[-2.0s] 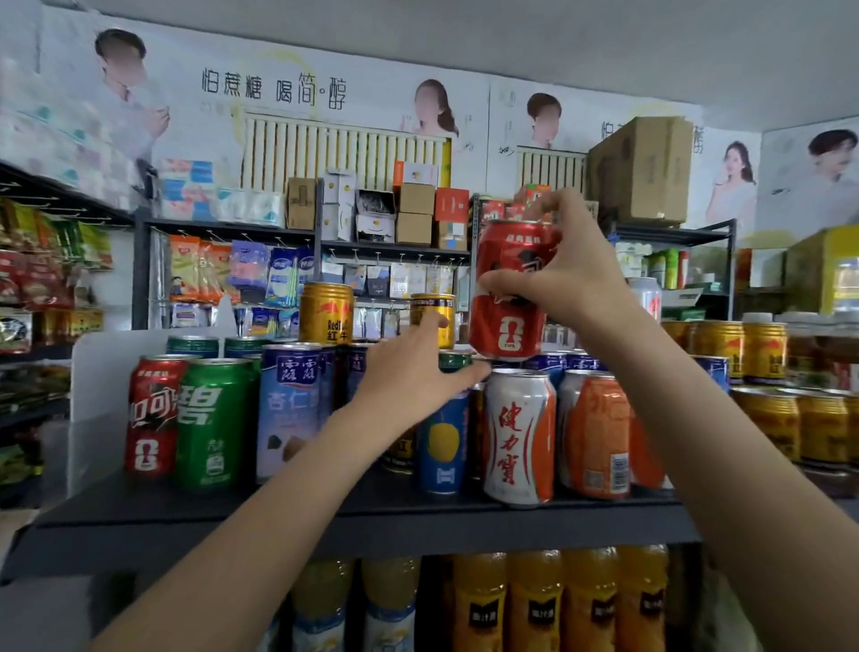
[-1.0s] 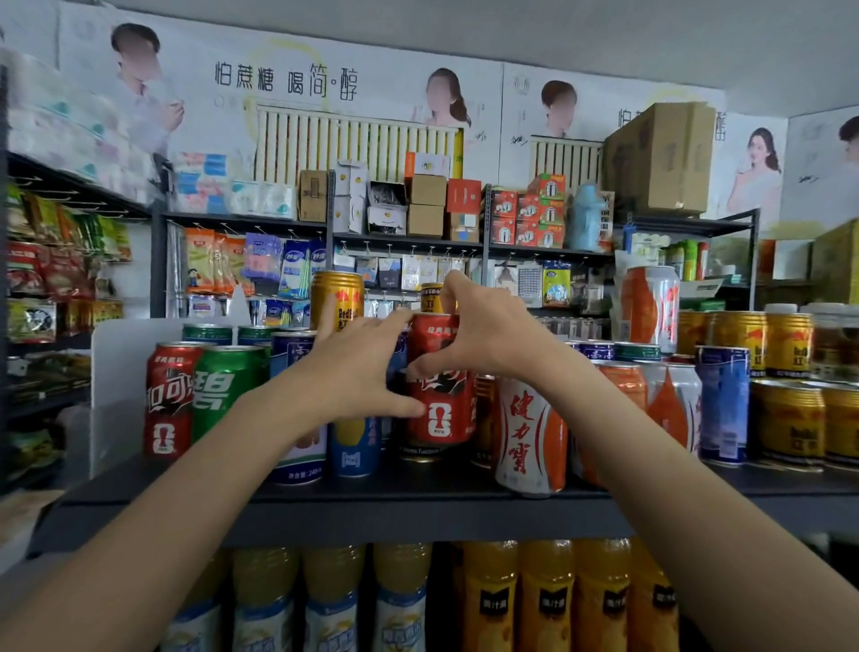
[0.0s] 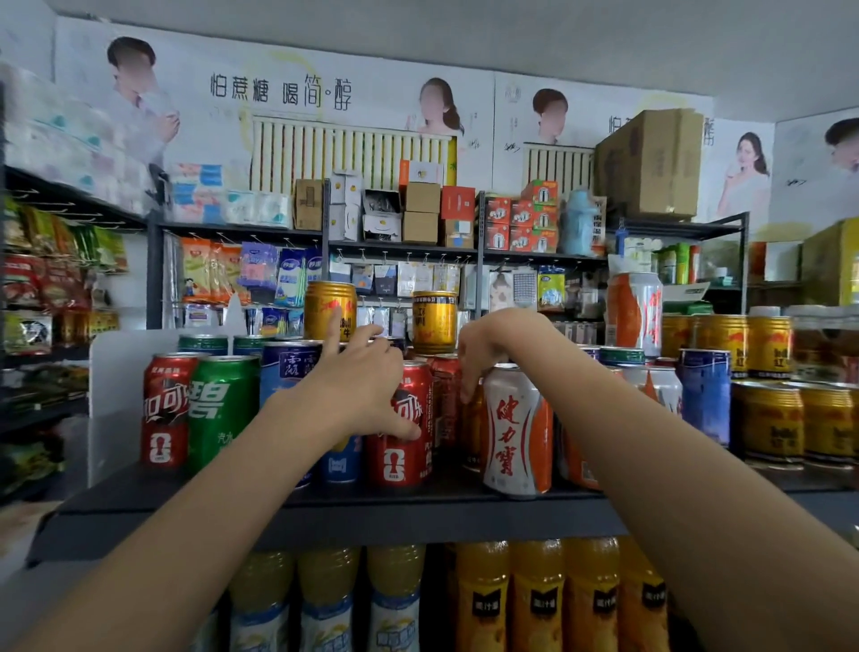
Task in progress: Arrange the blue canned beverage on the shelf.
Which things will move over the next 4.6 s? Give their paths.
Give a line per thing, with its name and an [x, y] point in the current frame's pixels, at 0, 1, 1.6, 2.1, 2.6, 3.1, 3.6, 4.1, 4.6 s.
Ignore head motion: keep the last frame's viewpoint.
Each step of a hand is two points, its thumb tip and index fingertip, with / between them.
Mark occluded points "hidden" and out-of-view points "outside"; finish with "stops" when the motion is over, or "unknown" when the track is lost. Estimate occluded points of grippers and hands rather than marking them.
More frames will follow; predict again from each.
gold Red Bull can: [474, 425] [568, 245] outside outside [838, 348] hidden hidden hidden hidden
gold Red Bull can: [415, 425] [415, 425] [415, 425] [415, 425] [415, 425] [415, 425] [415, 425] [435, 413] [422, 369]
left hand: [426, 427]/[393, 370] [593, 268]/[535, 208] [838, 313]/[797, 289] [792, 329]/[791, 312] [775, 330]/[783, 325] [693, 283]/[689, 246] [422, 369]/[406, 363] [421, 382]/[411, 367] [423, 380]/[408, 362]
right hand: [457, 403]/[465, 366] [533, 188]/[557, 165] [854, 295]/outside [824, 331]/[846, 303] [805, 321]/[795, 320] [723, 261]/[707, 258] [436, 366]/[423, 355] [424, 404]/[408, 384] [429, 360]/[439, 351]

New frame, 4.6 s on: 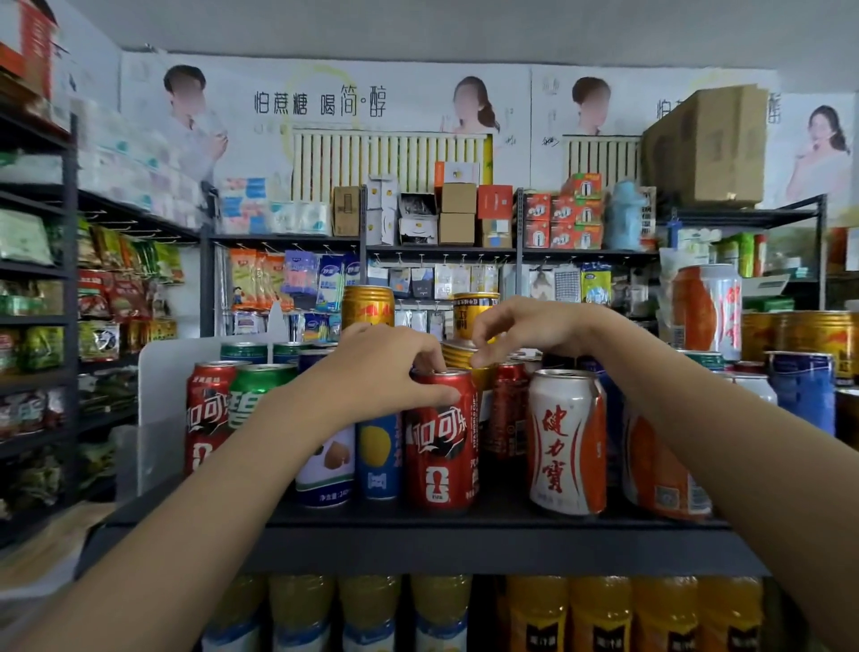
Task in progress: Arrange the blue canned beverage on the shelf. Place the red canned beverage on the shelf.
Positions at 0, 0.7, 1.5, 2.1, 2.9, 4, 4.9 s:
gold Red Bull can: [464, 376] [615, 221] outside outside hidden hidden outside
gold Red Bull can: [475, 319] [475, 319] [475, 319] [475, 319] [475, 319] [618, 232] outside
left hand: [467, 391]/[450, 371] [646, 269]/[576, 230] outside outside [471, 300]/[478, 296] [693, 289]/[610, 240] outside
right hand: [472, 367]/[484, 358] [637, 177]/[653, 174] outside outside [518, 285]/[502, 256] [687, 191]/[690, 180] outside

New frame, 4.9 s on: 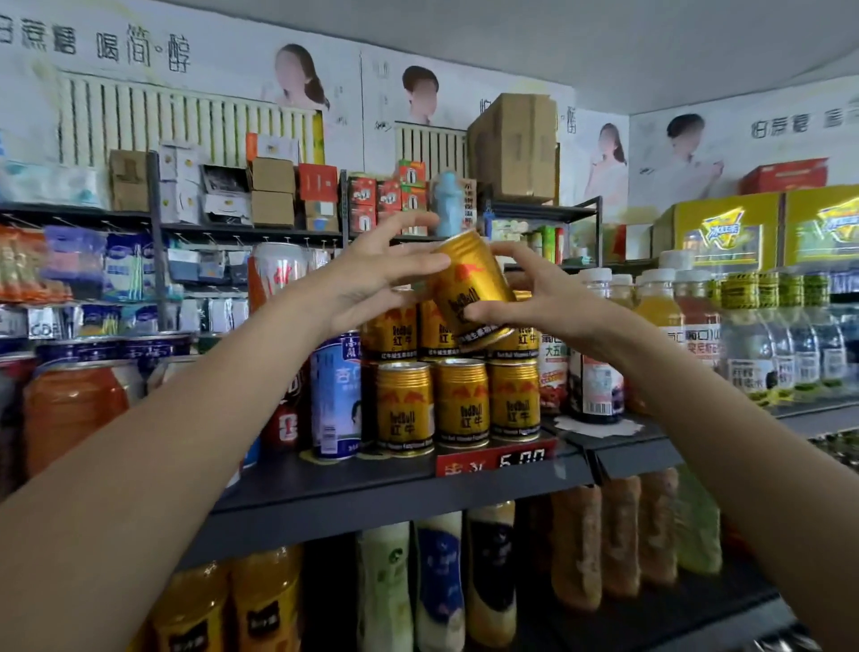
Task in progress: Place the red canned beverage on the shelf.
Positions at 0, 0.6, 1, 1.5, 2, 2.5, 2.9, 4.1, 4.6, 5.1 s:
gold Red Bull can: [471, 289] [398, 327] [405, 326] hidden hidden hidden [357, 325] [403, 326] stops
gold Red Bull can: hidden hidden hidden hidden outside outside [406, 261] [458, 324] stops
left hand: [452, 266]/[449, 225] [404, 321]/[388, 292] [381, 314]/[368, 276] outside outside outside [344, 301]/[344, 270] [412, 323]/[404, 278] [230, 326]/[244, 290] [225, 373]/[210, 355]
right hand: [463, 311]/[469, 253] [378, 340]/[407, 274] [384, 323]/[420, 260] outside outside outside [388, 249]/[419, 213] [441, 310]/[463, 273] [346, 346]/[327, 298] [312, 389]/[337, 316]

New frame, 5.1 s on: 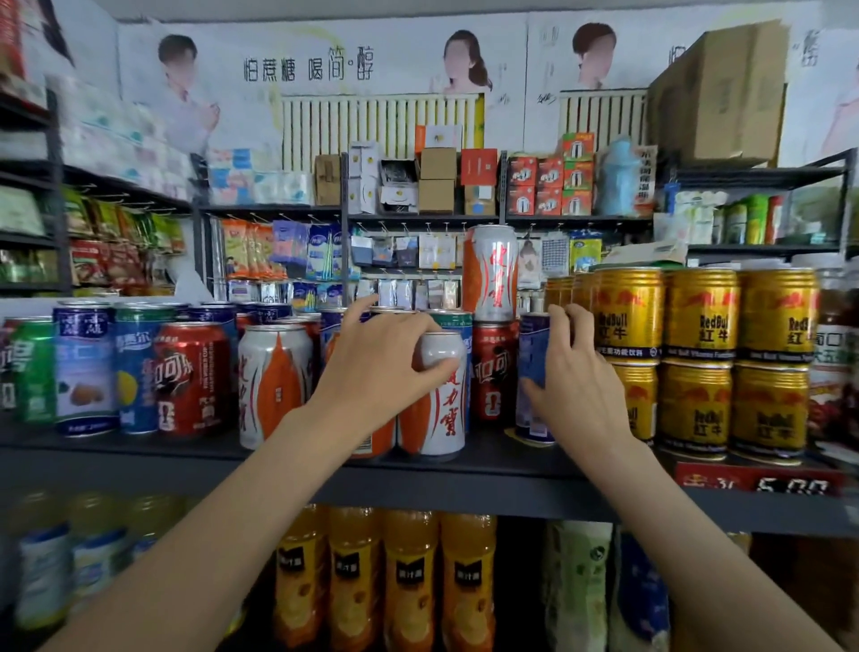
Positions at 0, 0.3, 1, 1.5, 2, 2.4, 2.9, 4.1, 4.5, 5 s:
red Coca-Cola can: [192, 379] [192, 379] [192, 379] [192, 379] [192, 379] [192, 379] [194, 382] [275, 381] [240, 385] [254, 373]
blue almond drink can: [537, 378] [531, 377] [228, 209] [103, 207] [246, 273] [265, 325] hidden hidden hidden hidden
white and orange Jianlibao can: [275, 386] [275, 386] [275, 386] [275, 386] [275, 386] [275, 386] [275, 386] [275, 388] [263, 384] [210, 317]
left hand: [463, 347]/[446, 330] [461, 345]/[441, 330] [236, 250]/[201, 199] [105, 232]/[118, 201] [184, 292]/[201, 294] [189, 299]/[193, 314] [177, 339]/[202, 318] [265, 363]/[283, 320] [238, 351]/[262, 308] [188, 300]/[188, 251]
right hand: [524, 370]/[553, 299] [513, 369]/[539, 312] [127, 193]/[187, 107] [50, 179]/[65, 128] [206, 246]/[228, 210] [226, 325]/[245, 307] [199, 311]/[232, 303] [231, 396]/[271, 305] [233, 395]/[260, 310] [214, 336]/[213, 252]

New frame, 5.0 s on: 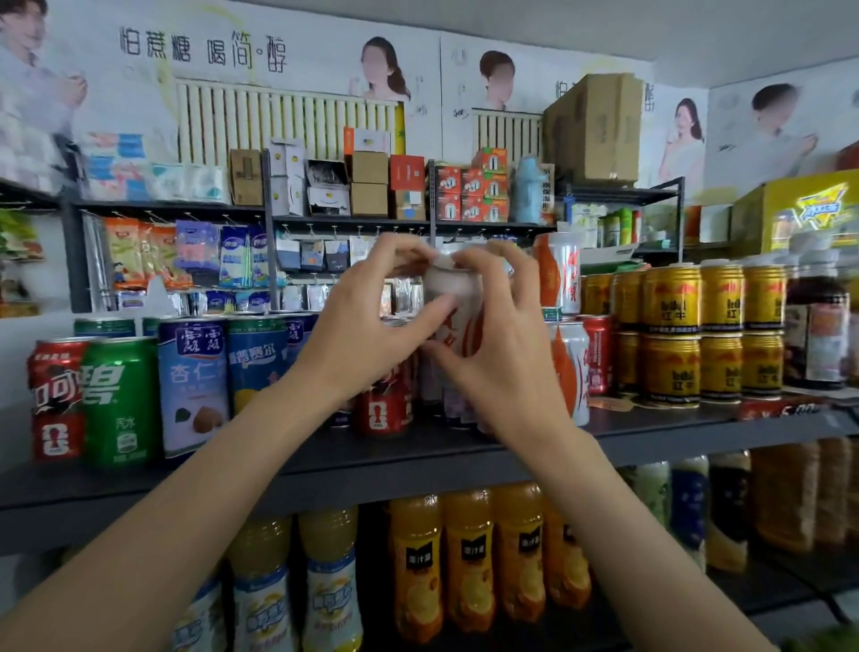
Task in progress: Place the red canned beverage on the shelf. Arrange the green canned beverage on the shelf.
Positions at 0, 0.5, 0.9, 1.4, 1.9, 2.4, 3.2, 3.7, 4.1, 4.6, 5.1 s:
white and orange Jianlibao can: [455, 316] [680, 307] [622, 367] stops
white and orange Jianlibao can: [566, 372] [566, 372] [566, 372] [567, 374] [579, 373] [588, 369] stops
blue almond drink can: hidden hidden hidden [637, 332] [637, 332] [637, 332] [560, 321] [392, 304] [306, 357] [305, 376] [310, 378]
left hand: [462, 300]/[445, 254] [596, 316]/[580, 295] [577, 333]/[574, 309] [531, 349]/[526, 321] [550, 372]/[511, 322] [479, 305]/[454, 266] [491, 292]/[458, 243] [387, 280]/[363, 218] [302, 285]/[291, 249] [251, 315]/[249, 315] [278, 324]/[250, 319]
right hand: [425, 336]/[453, 255] [653, 318]/[684, 247] [603, 374]/[618, 309] [543, 376]/[549, 309] [553, 395]/[568, 336] [523, 376]/[520, 320] [500, 382]/[506, 320] [357, 322]/[360, 192] [305, 369]/[310, 291] [305, 385]/[313, 304] [319, 384]/[309, 306]

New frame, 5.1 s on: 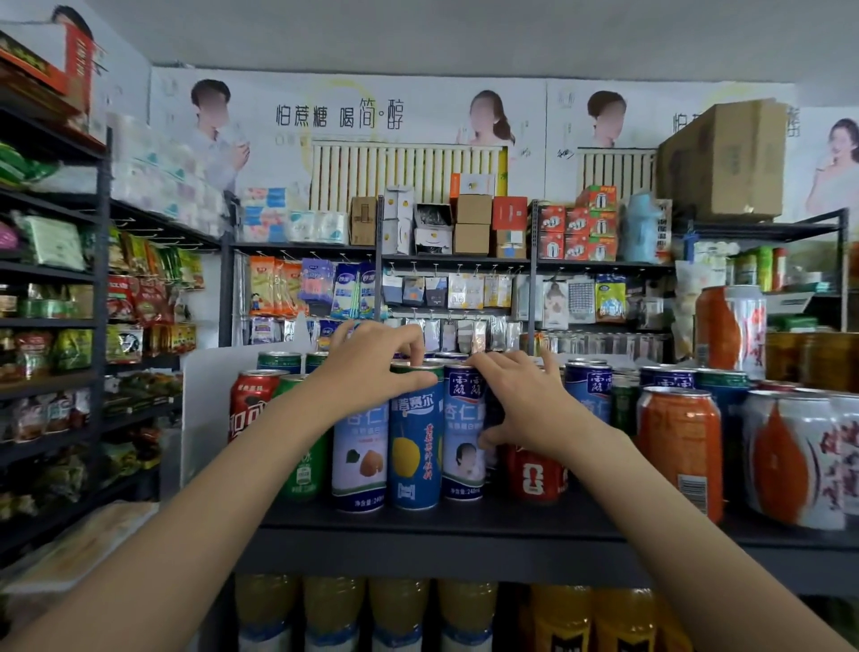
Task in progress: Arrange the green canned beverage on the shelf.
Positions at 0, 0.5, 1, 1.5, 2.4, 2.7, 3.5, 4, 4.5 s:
red Coca-Cola can: [537, 450] [537, 450] [537, 450] [537, 450] [537, 450] [537, 450] [523, 445] [517, 450] [517, 450]
green Sprite can: [301, 441] [301, 441] [301, 441] [297, 438] [580, 393] [620, 436] stops
blue almond drink can: [588, 410] [588, 410] [588, 410] [588, 410] hidden hidden [594, 388] [590, 269] [320, 317]
left hand: [440, 374]/[418, 369] [437, 371]/[421, 372] [283, 351]/[288, 337] [323, 412]/[297, 371] [615, 374]/[573, 308] [649, 425]/[610, 368] [599, 387]/[596, 384] [596, 347]/[578, 311] [351, 328]/[293, 292]
right hand: [468, 436]/[461, 355] [455, 433]/[450, 346] [350, 371]/[355, 324] [327, 413]/[318, 358] [546, 434]/[568, 315] [588, 464]/[605, 361] [567, 373]/[573, 364] [568, 207]/[585, 199] [257, 231]/[316, 227]

